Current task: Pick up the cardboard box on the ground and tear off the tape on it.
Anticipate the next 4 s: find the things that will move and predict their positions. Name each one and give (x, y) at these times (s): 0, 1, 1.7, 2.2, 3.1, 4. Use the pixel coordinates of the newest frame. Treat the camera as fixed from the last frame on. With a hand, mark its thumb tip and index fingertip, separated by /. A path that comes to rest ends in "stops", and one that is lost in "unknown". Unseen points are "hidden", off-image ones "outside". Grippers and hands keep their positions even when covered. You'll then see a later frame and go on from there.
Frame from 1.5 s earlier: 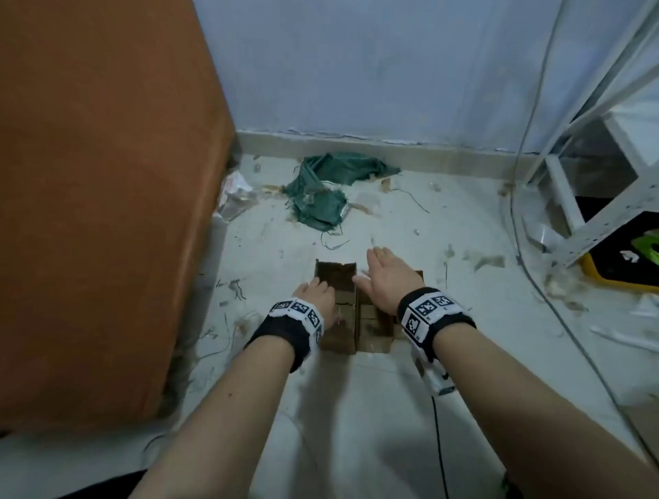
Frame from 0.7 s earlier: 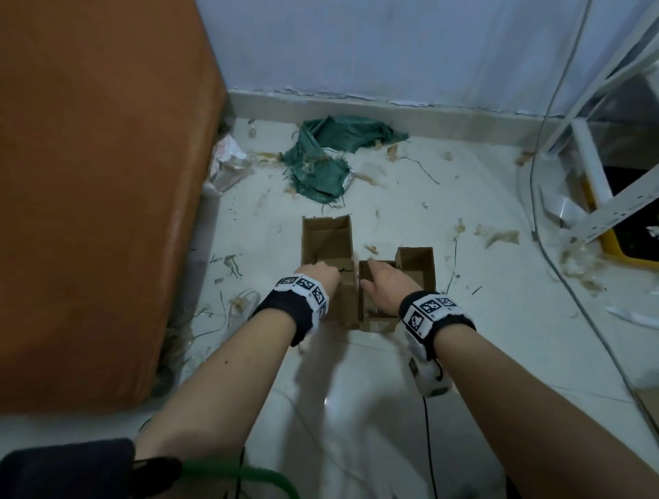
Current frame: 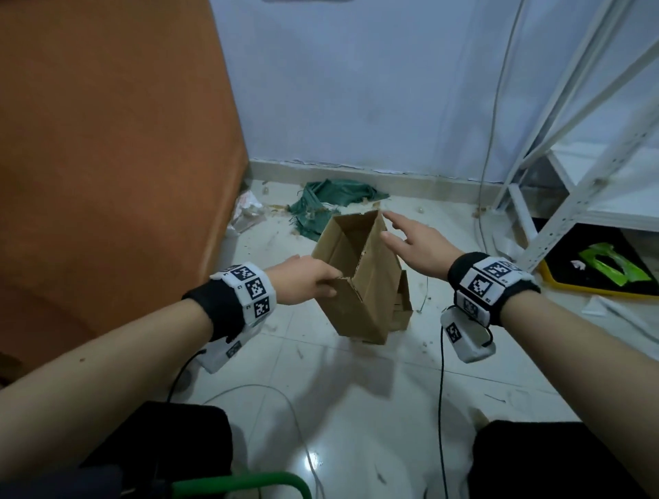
large brown cardboard box: (359, 276) (341, 229) (340, 229) (332, 238) (332, 231) (339, 242)
left hand: (334, 290)/(327, 293) (322, 222)/(332, 214) (322, 224)/(330, 216) (327, 229)/(332, 231) (311, 219)/(318, 217) (347, 271)/(335, 197)
right hand: (383, 232)/(383, 210) (360, 227)/(383, 194) (374, 230)/(380, 195) (384, 232)/(382, 205) (357, 266)/(371, 183) (346, 263)/(359, 195)

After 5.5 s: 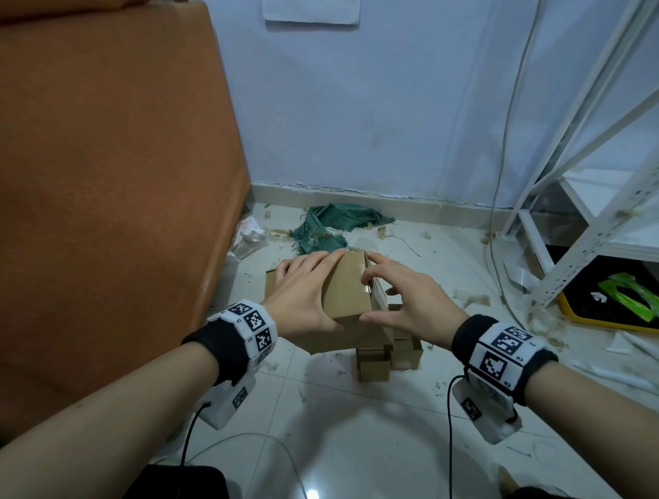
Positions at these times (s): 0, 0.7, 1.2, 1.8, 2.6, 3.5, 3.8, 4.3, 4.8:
large brown cardboard box: (338, 300) (335, 309) (337, 311) (334, 313) (333, 324) stops
strip of clear packing tape: (371, 283) (370, 295) (371, 298) (370, 299) (369, 313) (377, 306) (378, 308) (374, 315) (375, 315)
left hand: (346, 327)/(343, 246) (343, 338)/(345, 258) (343, 341)/(346, 261) (344, 341)/(347, 261) (341, 352)/(353, 273) (347, 343)/(353, 261) (345, 346)/(352, 265) stops
right hand: (361, 320)/(362, 282) (360, 336)/(361, 275) (357, 337)/(361, 279) (358, 337)/(363, 285) (371, 305)/(368, 297) (361, 343)/(366, 292) (357, 346)/(368, 300) (356, 352)/(372, 307) (354, 350)/(366, 308)

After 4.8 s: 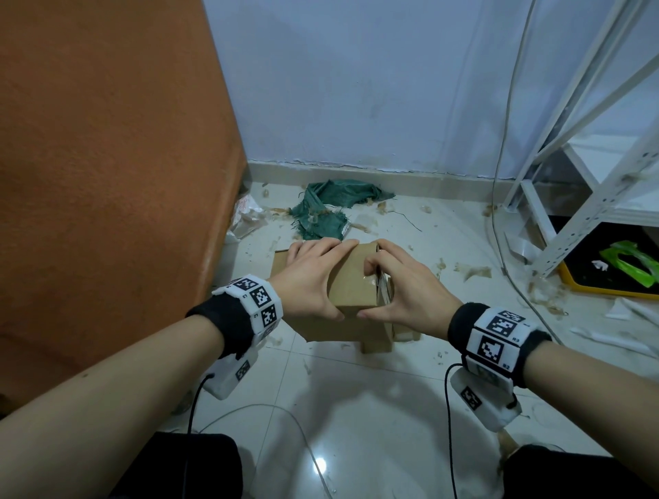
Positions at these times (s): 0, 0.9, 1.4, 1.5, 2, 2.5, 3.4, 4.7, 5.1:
large brown cardboard box: (338, 292) (336, 295) (335, 296) (335, 293) (326, 288) (333, 289) (347, 286) (350, 282) (360, 285)
strip of clear packing tape: (378, 282) (379, 288) (375, 290) (376, 286) hidden hidden (369, 259) (372, 251) (378, 261)
left hand: (348, 318)/(354, 238) (345, 319)/(353, 240) (344, 321)/(352, 243) (344, 318)/(352, 240) (341, 316)/(348, 239) (337, 315)/(348, 239) (345, 313)/(343, 235) (348, 303)/(337, 227) (347, 310)/(345, 231)
right hand: (358, 317)/(368, 275) (355, 318)/(371, 280) (352, 317)/(379, 289) (350, 305)/(377, 285) (366, 267)/(378, 287) (376, 266)/(375, 284) (374, 254)/(370, 269) (377, 254)/(381, 254) (387, 255)/(379, 255)

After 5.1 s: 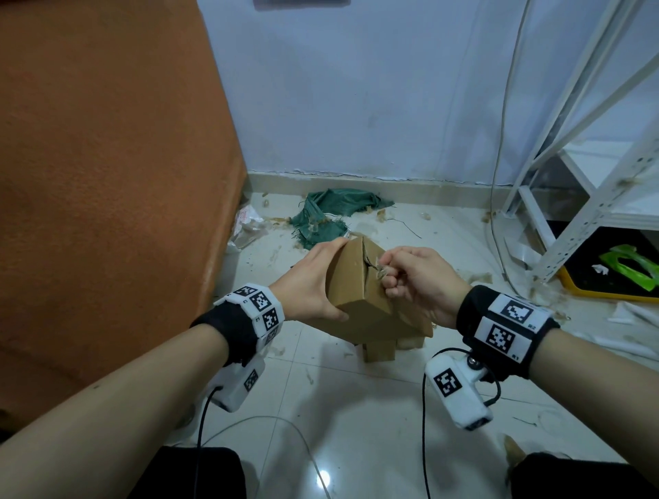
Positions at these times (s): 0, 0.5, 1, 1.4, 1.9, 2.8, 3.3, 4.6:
large brown cardboard box: (362, 293) (358, 295) (364, 290) (363, 280) (398, 265) (381, 257) (367, 255) (354, 255)
strip of clear packing tape: (380, 270) (378, 257) (375, 248) hidden hidden (379, 249) (374, 243) (379, 238)
left hand: (350, 319)/(347, 240) (348, 313)/(340, 237) (358, 308)/(343, 233) (369, 299)/(347, 211) (387, 292)/(367, 211) (362, 293)/(352, 221) (355, 286)/(347, 216) (338, 288)/(329, 220)
right hand: (389, 264)/(381, 263) (369, 265)/(369, 243) (371, 246)/(375, 253) (370, 234)/(374, 242) (369, 242)/(365, 243) (391, 219)/(382, 229) (365, 242)/(383, 236) (382, 241)/(377, 225)

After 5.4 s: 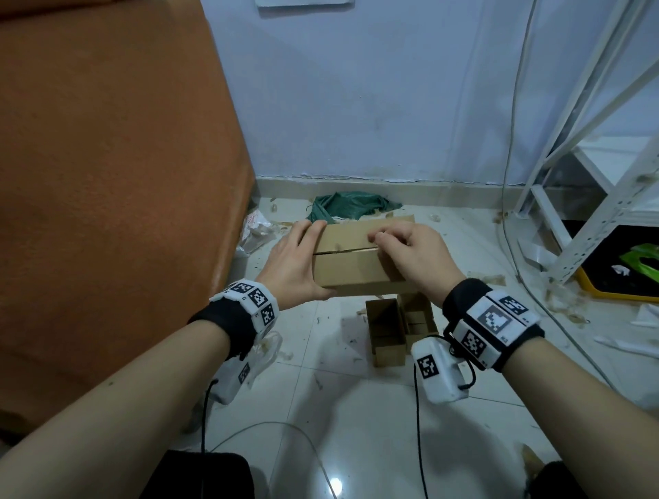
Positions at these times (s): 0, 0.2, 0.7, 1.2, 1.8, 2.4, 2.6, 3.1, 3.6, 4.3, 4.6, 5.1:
large brown cardboard box: (355, 257) (346, 263) (343, 277) (346, 283) (337, 277) (326, 262) (328, 269) (334, 271) (335, 265) (344, 276) (340, 279) (336, 281)
strip of clear packing tape: (379, 237) (376, 238) (366, 242) hidden hidden (345, 245) (350, 256) (352, 263) (355, 234) (355, 221) (362, 223) (364, 230)
left hand: (342, 295)/(326, 225) (338, 298)/(323, 232) (354, 312)/(354, 235) (345, 318)/(357, 243) (329, 310)/(343, 239) (310, 301)/(309, 228) (310, 310)/(315, 236) (318, 310)/(326, 239) (327, 303)/(312, 228) (332, 312)/(323, 235) (333, 315)/(323, 239) (325, 319)/(326, 245)
right hand: (377, 233)/(369, 248) (382, 235)/(386, 250) (350, 246)/(362, 261) (353, 256)/(361, 239) (356, 276)/(364, 273) (351, 247)/(362, 253) (351, 240)/(366, 248) (345, 257)/(368, 271) (364, 230)/(355, 212) (350, 236)/(363, 218) (374, 240)/(374, 232) (375, 244)/(371, 234)

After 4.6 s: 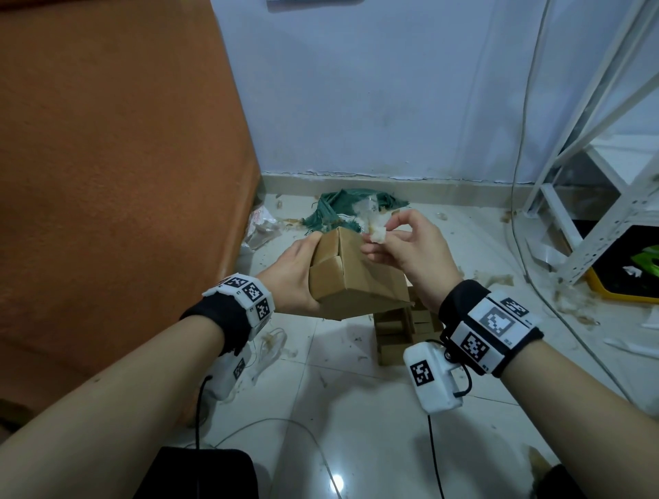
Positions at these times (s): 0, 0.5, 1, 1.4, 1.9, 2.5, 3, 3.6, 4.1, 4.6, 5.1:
large brown cardboard box: (348, 276) (344, 278) (356, 297) (339, 285) (344, 284) (347, 278) (360, 281) (333, 253) (316, 232) (334, 242) (321, 241)
strip of clear packing tape: (372, 219) (374, 226) (366, 239) (361, 241) (360, 235) (360, 226) (381, 235) (400, 242) (369, 262) (387, 267) (374, 274)
left hand: (341, 313)/(331, 235) (333, 316)/(334, 241) (325, 321)/(368, 253) (324, 310)/(364, 260) (328, 308)/(362, 264) (325, 304)/(362, 242) (330, 302)/(384, 258) (317, 285)/(329, 220) (313, 266)/(304, 203) (332, 278)/(327, 206) (323, 278)/(320, 210)
right hand: (384, 237)/(385, 228) (384, 241)/(381, 231) (359, 252)/(367, 255) (357, 263)/(362, 262) (360, 258)/(364, 257) (365, 230)/(364, 227) (375, 243)/(384, 232) (415, 244)/(415, 240) (368, 282)/(365, 293) (381, 268)/(391, 250) (376, 291)/(376, 293)

